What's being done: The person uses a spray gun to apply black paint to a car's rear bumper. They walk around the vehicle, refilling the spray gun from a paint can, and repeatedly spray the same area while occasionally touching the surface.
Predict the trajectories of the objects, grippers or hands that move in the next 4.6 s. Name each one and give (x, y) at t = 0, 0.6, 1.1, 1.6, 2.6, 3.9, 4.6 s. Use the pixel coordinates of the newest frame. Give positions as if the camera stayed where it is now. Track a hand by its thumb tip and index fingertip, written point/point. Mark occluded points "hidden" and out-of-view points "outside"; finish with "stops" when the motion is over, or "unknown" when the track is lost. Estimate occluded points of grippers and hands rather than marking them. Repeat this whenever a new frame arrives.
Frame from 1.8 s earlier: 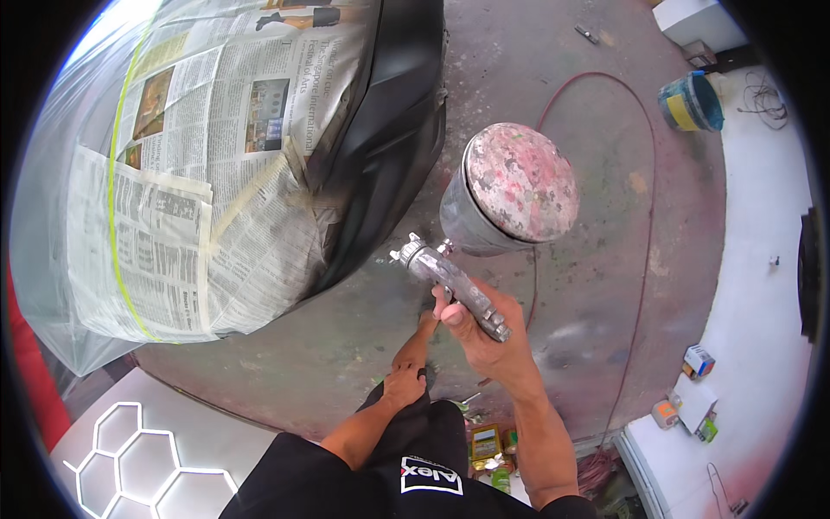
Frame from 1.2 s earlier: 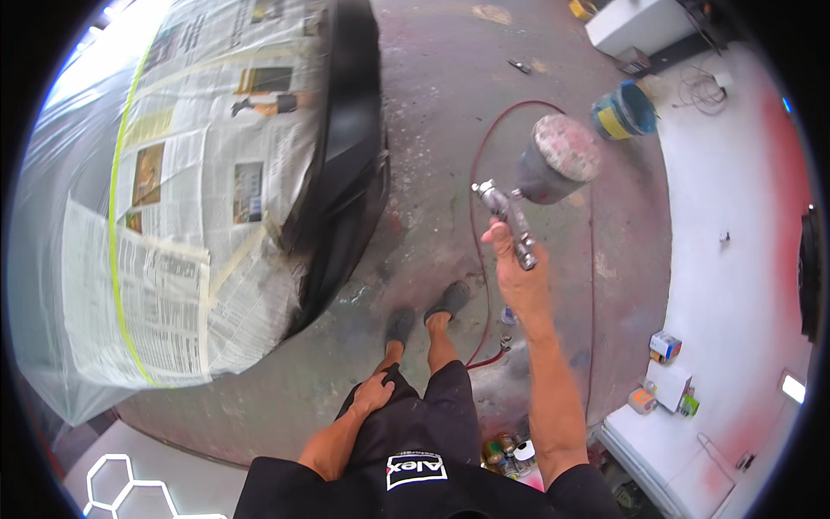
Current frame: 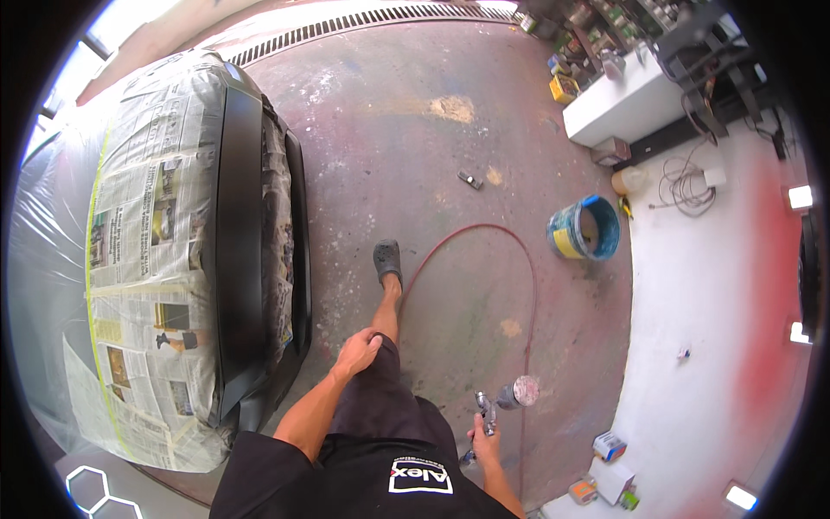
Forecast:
paint-stained metal spray gun with cup: (503, 402) (521, 209) (519, 123) (516, 53) outside hidden outside
red air hose: (493, 226) (459, 176) hidden hidden outside outside outside
left hand: (377, 338)/(372, 330) (344, 227)/(342, 236) (327, 142)/(321, 155) (341, 67)/(338, 77) outside outside outside
right hand: (478, 414)/(479, 417) (496, 225)/(499, 236) (495, 130)/(502, 146) (493, 52)/(491, 65) outside outside outside

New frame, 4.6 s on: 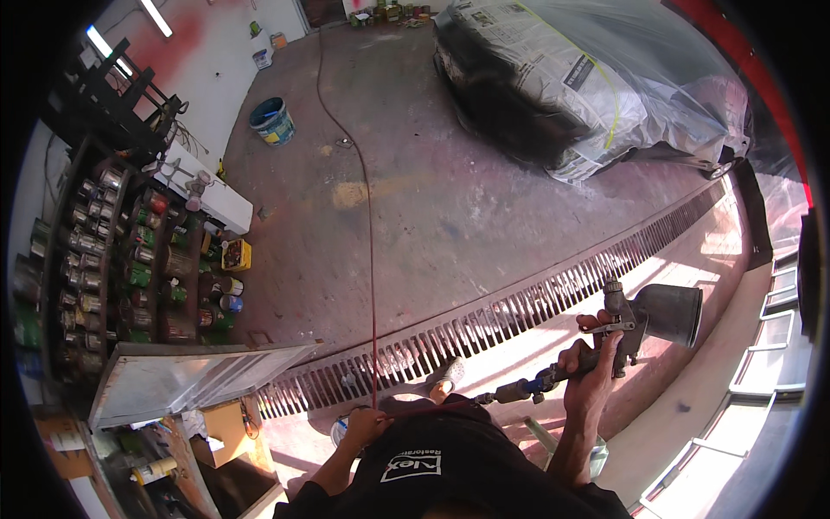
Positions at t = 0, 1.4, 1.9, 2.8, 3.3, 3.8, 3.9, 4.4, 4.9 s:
paint-stained metal spray gun with cup: (641, 322) (636, 322) (556, 259) (497, 143) (511, 115) (508, 119) (506, 122) (507, 119) (504, 109)
red air hose: (370, 221) (406, 285) (356, 218) (348, 117) (400, 84) (418, 88) stops
left hand: (392, 421)/(385, 420) (421, 409)/(425, 401) (420, 364)/(425, 364) (373, 219)/(373, 229) (438, 135)/(430, 149) (488, 96)/(473, 110) (490, 92)/(474, 105) (449, 119)/(440, 134) (377, 175)/(368, 169)
right hand: (622, 335)/(600, 314) (608, 344)/(588, 334) (519, 289)/(516, 289) (463, 153)/(467, 163) (487, 118)/(485, 123) (484, 118)/(486, 125) (482, 120)/(483, 127) (482, 115)/(483, 124) (478, 109)/(482, 112)

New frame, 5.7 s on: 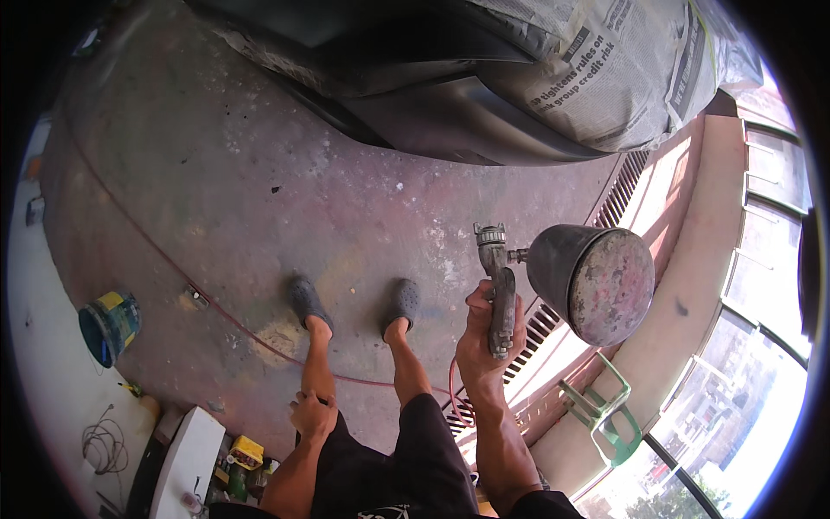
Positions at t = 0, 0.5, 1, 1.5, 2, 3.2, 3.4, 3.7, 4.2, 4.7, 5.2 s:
paint-stained metal spray gun with cup: (547, 270) (509, 280) (616, 297) (498, 249) (647, 249) outside hidden (148, 22) hidden hidden hidden
red air hose: (244, 330) (221, 351) (205, 371) (176, 370) (155, 359) (95, 319) (51, 281) (65, 229) hidden (44, 155) hidden
left hand: (329, 399)/(311, 395) (331, 398)/(315, 395) (332, 396)/(316, 395) (320, 397)/(311, 398) (294, 393)/(297, 395) (243, 366)/(245, 352) (222, 358)/(220, 345) (173, 316)/(174, 310) (123, 263)/(125, 258) (92, 234)/(99, 235) (84, 200)/(90, 201)
right hand: (468, 297)/(484, 282) (430, 328)/(439, 306) (538, 320)/(530, 305) (412, 316)/(411, 308) (509, 279)/(498, 267) (156, 98)/(202, 127) (75, 101)/(105, 109) (126, 99)/(161, 113) unknown

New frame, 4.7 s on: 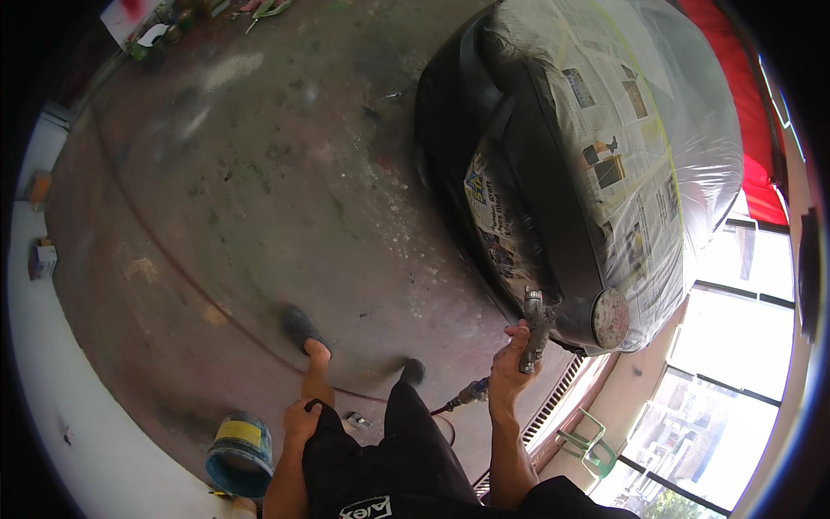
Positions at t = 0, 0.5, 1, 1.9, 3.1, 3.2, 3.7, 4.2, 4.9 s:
paint-stained metal spray gun with cup: (571, 322) (518, 253) (511, 151) (501, 87) (332, 74) (315, 84) (104, 227) (141, 196) (281, 103)
red air hose: (240, 327) (195, 256) (202, 140) (439, 105) (444, 81) (443, 90) (243, 222) (217, 219) (329, 149)
left hand: (319, 406)/(310, 400) (271, 361)/(264, 355) (219, 291)/(208, 285) (216, 167)/(209, 161) (189, 104)/(194, 103) (186, 104)/(192, 103) (158, 101)/(166, 103) (153, 87)/(163, 85) (176, 75)/(182, 76)
right hand: (523, 329)/(513, 325) (460, 257)/(453, 262) (457, 140)/(446, 157) (453, 74)/(441, 92) (313, 57)/(310, 72) (297, 64)/(294, 79) (114, 180)/(128, 192) (138, 154)/(154, 162) (274, 68)/(273, 84)

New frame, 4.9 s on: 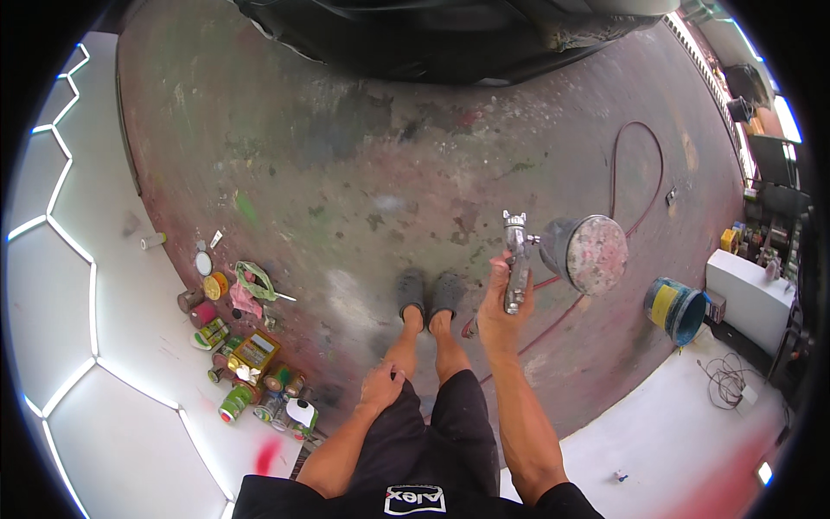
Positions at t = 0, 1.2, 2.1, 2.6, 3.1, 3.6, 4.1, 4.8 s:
paint-stained metal spray gun with cup: (552, 249) (416, 127) (316, 184) (314, 186) (272, 133) (292, 148) (245, 131) (234, 118)
red air hose: (646, 209) (449, 113) (359, 69) (429, 149) (498, 170) (495, 167) (509, 171) (502, 170)
left hand: (403, 374)/(395, 366) (355, 296)/(354, 279) (309, 223)/(302, 201) (299, 200)/(300, 186) (269, 148)/(285, 154) (287, 155)/(302, 165) (247, 143)/(262, 149) (238, 130)/(255, 137)
right hand: (498, 264)/(499, 260) (394, 151)/(409, 149) (283, 209)/(298, 194) (373, 395)/(404, 363) (400, 381)/(431, 367) stops

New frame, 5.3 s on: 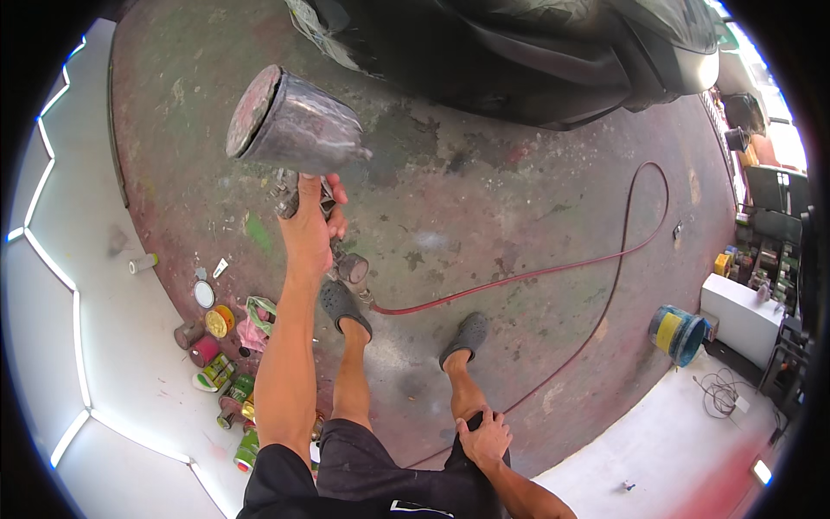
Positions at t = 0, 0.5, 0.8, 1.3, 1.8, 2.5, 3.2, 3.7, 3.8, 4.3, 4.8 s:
paint-stained metal spray gun with cup: (303, 148) (239, 102) (234, 97) (231, 63) (192, 42) (309, 59) (177, 92) (317, 311) (334, 322) (334, 219) outside
red air hose: (621, 254) (613, 248) (613, 244) (613, 234) (618, 235) (666, 248) (623, 241) (553, 213) (539, 206) (445, 13) (458, 118)
left hand: (303, 165)/(329, 180) (247, 123)/(266, 136) (237, 122)/(261, 136) (231, 89)/(253, 107) (194, 62)/(215, 81) (299, 70)/(322, 107) (181, 128)/(207, 131) (306, 332)/(290, 308) (316, 348)/(294, 318) (253, 296)/(290, 278) (284, 138)/(316, 137)

